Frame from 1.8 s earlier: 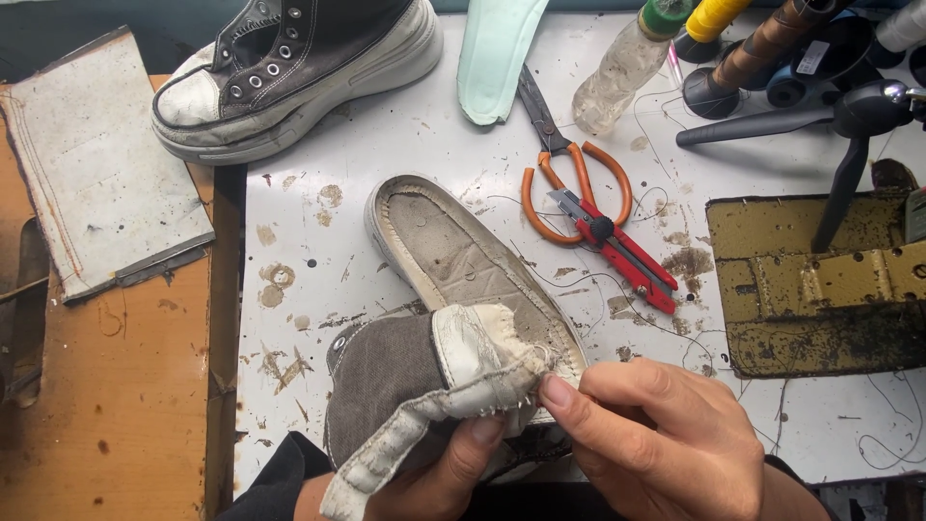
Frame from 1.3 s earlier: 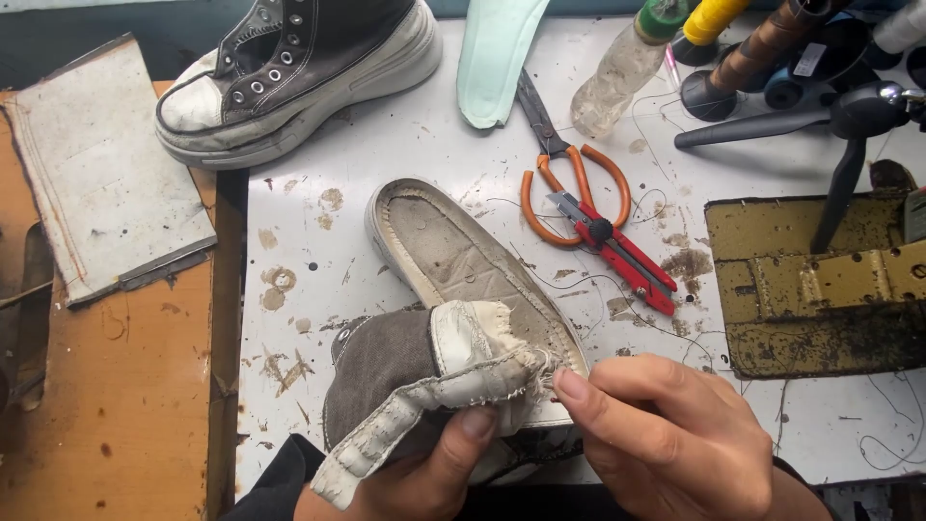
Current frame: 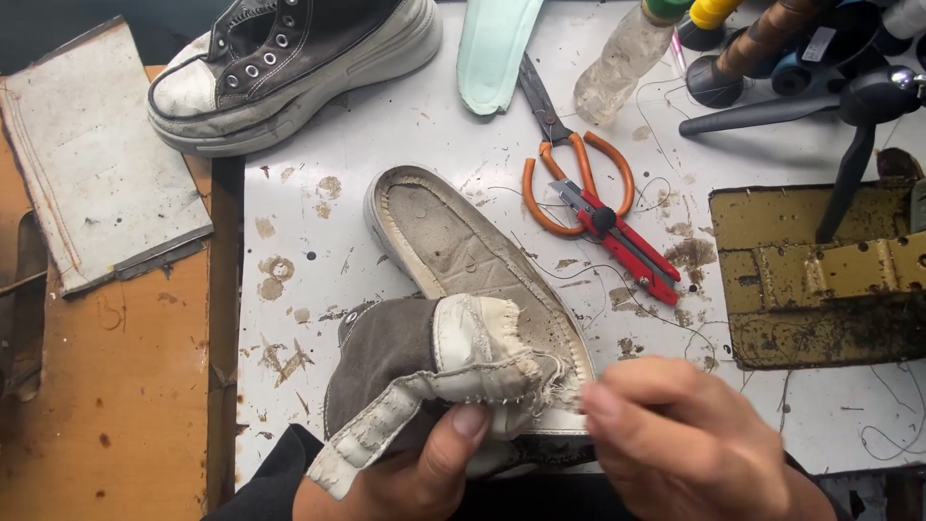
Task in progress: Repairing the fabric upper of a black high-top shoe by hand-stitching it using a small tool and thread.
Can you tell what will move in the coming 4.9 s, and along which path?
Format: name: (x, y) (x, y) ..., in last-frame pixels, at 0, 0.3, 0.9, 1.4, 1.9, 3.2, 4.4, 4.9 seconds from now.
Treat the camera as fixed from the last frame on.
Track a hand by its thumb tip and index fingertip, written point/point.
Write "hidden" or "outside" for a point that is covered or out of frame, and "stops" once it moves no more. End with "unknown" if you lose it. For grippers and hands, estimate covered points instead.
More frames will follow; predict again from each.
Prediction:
detached dark canvas shoe upper: (420, 373) (415, 373) (424, 378) (449, 366) (421, 362) (428, 372) (418, 376) (420, 376)
small orange seam ripper: hidden hidden hidden (777, 385) (577, 404) hidden (593, 404) (594, 402)
left hand: (471, 402)/(495, 345) (467, 409)/(497, 347) (484, 428)/(512, 362) (506, 415)/(536, 396) (488, 400)/(515, 342) (502, 410)/(523, 391) (495, 416)/(521, 368) (494, 412)/(522, 366)
right hand: (596, 425)/(603, 404) (566, 406)/(555, 398) (572, 414)/(561, 403) (898, 347)/(898, 355) (563, 427)/(544, 407) (589, 425)/(580, 408) (584, 411)/(552, 409) (581, 411)/(556, 409)

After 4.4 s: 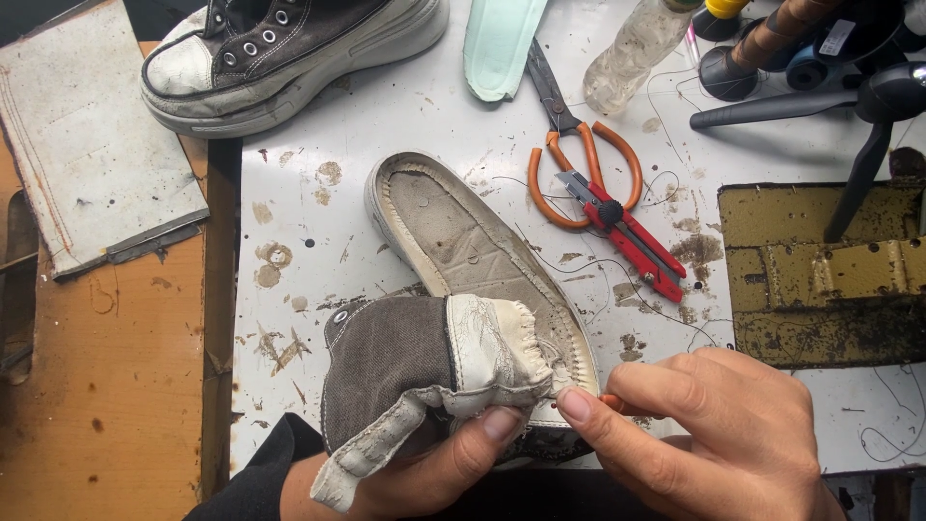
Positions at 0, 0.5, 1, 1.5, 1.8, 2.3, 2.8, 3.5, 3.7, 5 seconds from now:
detached dark canvas shoe upper: (427, 369) (428, 369) (464, 379) (440, 366) (439, 366) (442, 369) (464, 367) (424, 282) hidden (441, 287)
left hand: (505, 411)/(533, 363) (505, 407)/(533, 360) (546, 432)/(569, 401) (512, 406)/(543, 363) (513, 408)/(542, 359) (521, 414)/(557, 378) (550, 418)/(583, 392) unknown
right hand: (598, 408)/(565, 405) (594, 408)/(569, 405) (783, 405)/(744, 404) (598, 415)/(579, 396) (600, 413)/(574, 392) (596, 409)/(575, 389) outside/(916, 290) (901, 408)/outside (778, 323)/(768, 284) (664, 304)/(638, 288)

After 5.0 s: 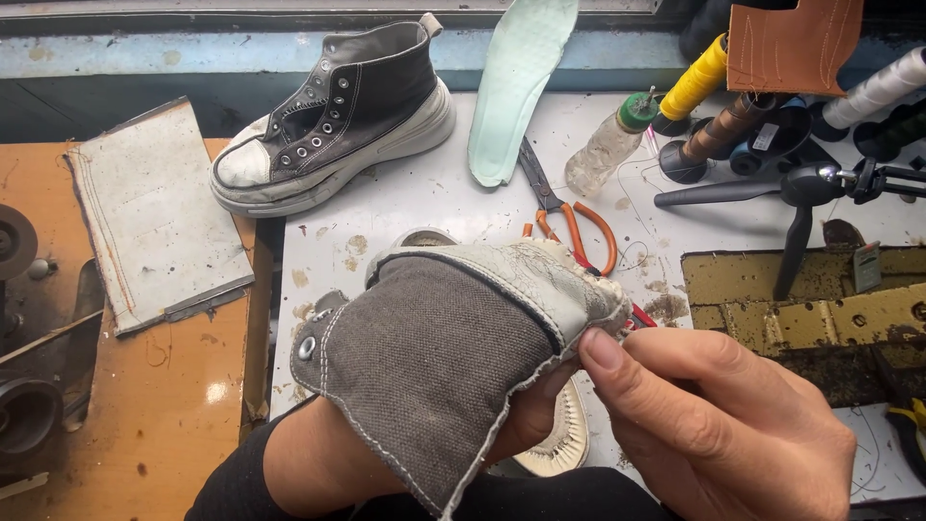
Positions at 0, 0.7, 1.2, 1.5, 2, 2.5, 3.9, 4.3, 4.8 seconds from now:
detached dark canvas shoe upper: (456, 347) (534, 386) (467, 341) (469, 346) (465, 340) (520, 355) (521, 357) (487, 353) (473, 354)
small orange seam ripper: hidden (802, 341) hidden hidden hidden (866, 412) (908, 408) (911, 415) (915, 426)
left hand: (537, 335)/(546, 293) (507, 304)/(542, 271) (541, 332)/(564, 270) (558, 368)/(591, 298) (591, 354)/(622, 295) (644, 365)/(667, 328) (599, 398)/(644, 345) (564, 387)/(600, 308) (487, 517)/(504, 484)
right hand: (608, 363)/(586, 354) outside/(917, 295) (619, 383)/(615, 366) (622, 385)/(618, 381) (622, 376)/(613, 363) (819, 381)/(781, 423) (856, 412)/(821, 406) (676, 399)/(662, 368) (662, 372)/(650, 349)

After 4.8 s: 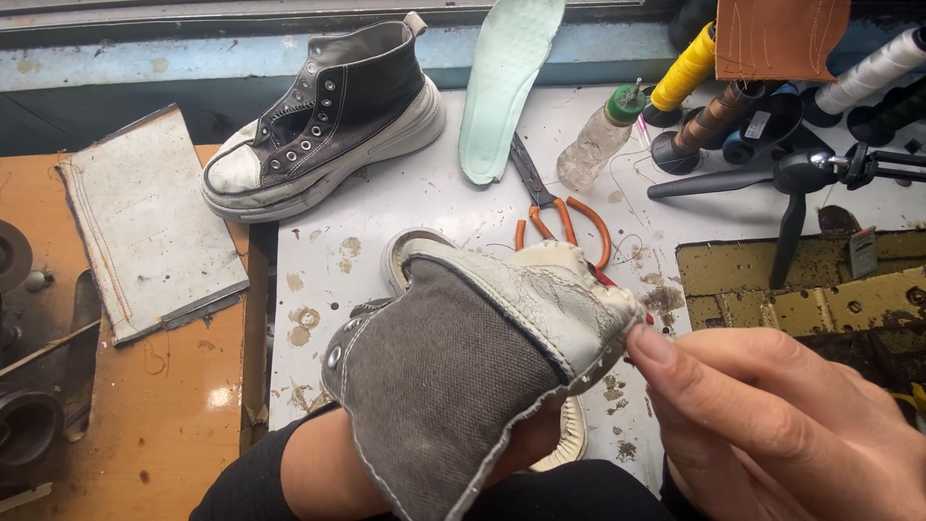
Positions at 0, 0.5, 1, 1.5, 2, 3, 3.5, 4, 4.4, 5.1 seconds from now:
detached dark canvas shoe upper: (472, 350) (512, 322) (555, 280) (560, 292) (556, 296) (506, 283) (506, 280) (507, 282) (529, 291) (534, 282)
small orange seam ripper: (913, 411) (918, 423) (663, 429) (722, 411) (732, 394) (577, 418) (571, 414) (570, 410) (583, 402) (578, 403)
left hand: (490, 513)/(505, 480) (580, 395)/(650, 310) (586, 406)/(566, 349) (608, 450)/(581, 382) (605, 443)/(557, 399) (519, 410)/(518, 355) (525, 405)/(527, 359) (539, 393)/(528, 358) (546, 414)/(540, 368) (545, 412)/(545, 361)
right hand: (655, 364)/(642, 341) (828, 419)/(828, 430) (569, 403)/(605, 379) (640, 397)/(635, 389) (653, 401)/(638, 403) (590, 414)/(573, 399) (586, 414)/(563, 397) (597, 394)/(569, 392) (606, 431)/(603, 393) (592, 397)/(600, 385)

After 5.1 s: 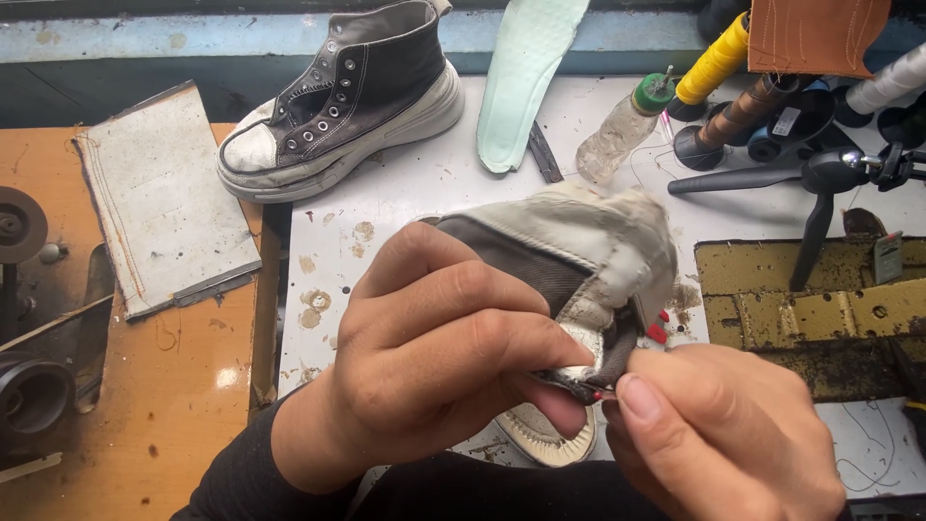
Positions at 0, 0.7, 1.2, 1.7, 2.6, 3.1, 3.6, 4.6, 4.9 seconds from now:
detached dark canvas shoe upper: (572, 263) (588, 258) (562, 259) (575, 259) (555, 249) (575, 245) (556, 248) (566, 267) (571, 284)
small orange seam ripper: (605, 394) (825, 363) (704, 309) (781, 321) (715, 316) (779, 336) (658, 387) (664, 397) (827, 460)
left hand: (581, 398)/(578, 346) (654, 367)/(630, 331) (635, 422)/(523, 357) (631, 396)/(583, 395) (610, 363)/(601, 369) (607, 340)/(591, 344) (596, 377)/(588, 357) (625, 386)/(631, 326) (649, 407)/(682, 328)
right hand: (618, 388)/(630, 375) (776, 391)/(772, 347) (641, 330)/(664, 319) (673, 347)/(747, 323) (654, 344)/(687, 293) (747, 364)/(784, 317) (651, 400)/(666, 371) (658, 413)/(680, 390) (785, 456)/(810, 441)

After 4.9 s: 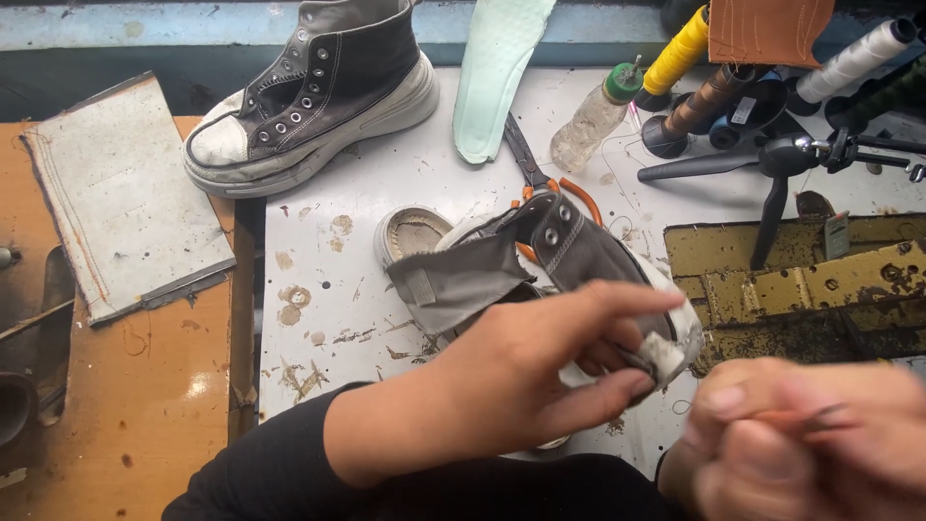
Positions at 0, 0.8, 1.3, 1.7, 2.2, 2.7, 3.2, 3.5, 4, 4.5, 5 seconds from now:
detached dark canvas shoe upper: (557, 272) (547, 268) (542, 278) (521, 277) (531, 264) (531, 254) (554, 249) (545, 260) (543, 237) (545, 250) (547, 254)
small orange seam ripper: (793, 421) (695, 354) (705, 382) (708, 349) (691, 378) (732, 323) (677, 450) (661, 406) (641, 395) (662, 389) (661, 389)
left hand: (634, 384)/(662, 307) (626, 391)/(580, 379) (630, 414)/(570, 409) (601, 410)/(568, 414) (598, 385)/(571, 383) (612, 366)/(620, 359) (613, 376)/(600, 356) (619, 392)/(603, 367) (605, 344)/(594, 323) (632, 358)/(611, 338) (636, 370)/(617, 347)
right hand: (757, 421)/(778, 404) (648, 356)/(664, 394) (656, 385)/(650, 399) (659, 371)/(655, 391) (630, 382)/(632, 397) (708, 339)/(664, 362) (680, 454)/(684, 427) (660, 408)/(676, 395) (636, 404)/(664, 400) (659, 397)/(678, 387) (662, 393)/(676, 388)

